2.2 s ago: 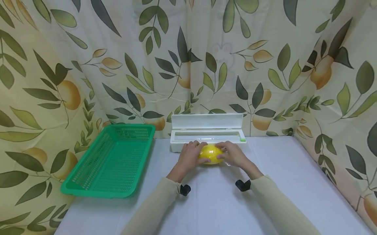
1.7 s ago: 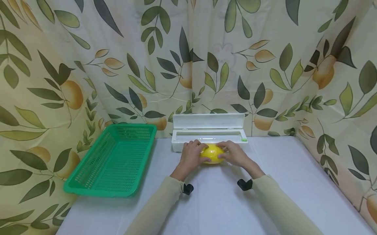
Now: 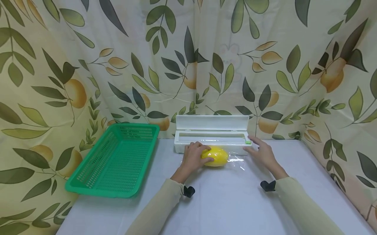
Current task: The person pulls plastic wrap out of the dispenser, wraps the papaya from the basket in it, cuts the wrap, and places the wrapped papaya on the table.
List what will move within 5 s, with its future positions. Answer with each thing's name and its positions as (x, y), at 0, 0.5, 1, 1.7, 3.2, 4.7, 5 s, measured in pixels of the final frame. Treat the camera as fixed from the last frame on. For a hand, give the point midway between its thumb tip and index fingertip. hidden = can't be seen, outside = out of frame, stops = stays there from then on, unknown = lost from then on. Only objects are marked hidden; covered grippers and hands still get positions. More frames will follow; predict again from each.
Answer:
small green slide cutter: (248, 142) (248, 142) (248, 142) (248, 142) (244, 140) (228, 142) (205, 141)
left hand: (219, 154) (219, 154) (219, 155) (239, 145) (256, 143) (237, 143) (216, 142)

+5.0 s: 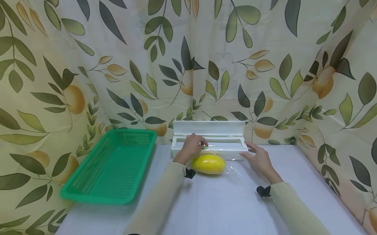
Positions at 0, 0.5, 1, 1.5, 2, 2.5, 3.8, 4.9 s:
yellow papaya: (209, 164) (209, 164) (209, 164) (209, 164) (209, 164) (209, 164) (209, 164) (209, 172)
sheet of clear plastic wrap: (210, 161) (210, 161) (210, 161) (210, 162) (209, 161) (209, 161) (209, 161) (210, 171)
small green slide cutter: (201, 146) (173, 146) stops
left hand: (213, 147) (183, 146) (182, 145) (185, 145) (186, 147) (185, 148) (187, 149) (186, 156)

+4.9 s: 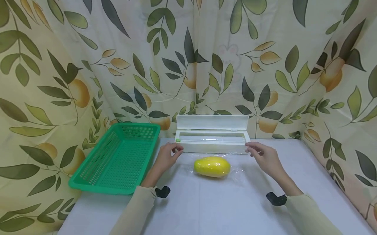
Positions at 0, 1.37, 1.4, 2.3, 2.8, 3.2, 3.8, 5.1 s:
yellow papaya: (212, 166) (212, 177) (212, 177) (213, 176) stops
sheet of clear plastic wrap: (213, 164) (214, 176) (214, 176) (214, 176) (213, 176) (214, 175) (214, 175) (217, 182)
left hand: (190, 150) (187, 172) (187, 173) (190, 170) (190, 170) (187, 169) (200, 166) (216, 173)
right hand: (253, 147) (258, 177) (257, 178) (251, 180) (251, 180) (257, 176) (242, 162) (227, 172)

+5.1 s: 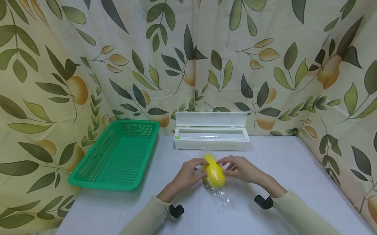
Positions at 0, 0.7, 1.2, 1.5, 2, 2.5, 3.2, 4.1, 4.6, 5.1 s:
sheet of clear plastic wrap: (216, 178) (215, 179) (215, 177) (215, 176) (215, 174) (215, 173) (217, 172) stops
left hand: (215, 169) (215, 171) (213, 181) (214, 189) (217, 189) (216, 191) (216, 176) (220, 179) (220, 173) (220, 176)
right hand: (226, 168) (227, 172) (230, 181) (229, 191) (229, 191) (228, 193) (232, 179) (230, 176) (230, 173) (226, 175)

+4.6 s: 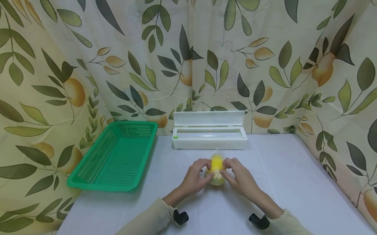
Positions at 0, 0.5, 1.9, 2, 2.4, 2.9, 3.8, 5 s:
left hand: (218, 172) (218, 175) (219, 170) (220, 170) (221, 168) (222, 172) (222, 164) (218, 170)
right hand: (228, 171) (224, 173) (226, 173) (226, 172) (228, 172) (227, 167) (233, 160) (226, 178)

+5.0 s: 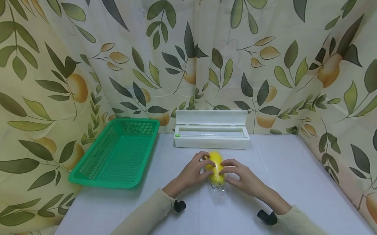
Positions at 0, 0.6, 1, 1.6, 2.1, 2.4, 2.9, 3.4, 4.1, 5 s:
sheet of clear plastic wrap: (217, 174) (215, 172) (216, 169) (217, 167) (216, 166) stops
left hand: (220, 170) (216, 181) (220, 180) (221, 172) (223, 170) (222, 169) (221, 166) stops
right hand: (229, 178) (226, 189) (226, 183) (228, 171) (225, 170) (225, 169) (226, 167) stops

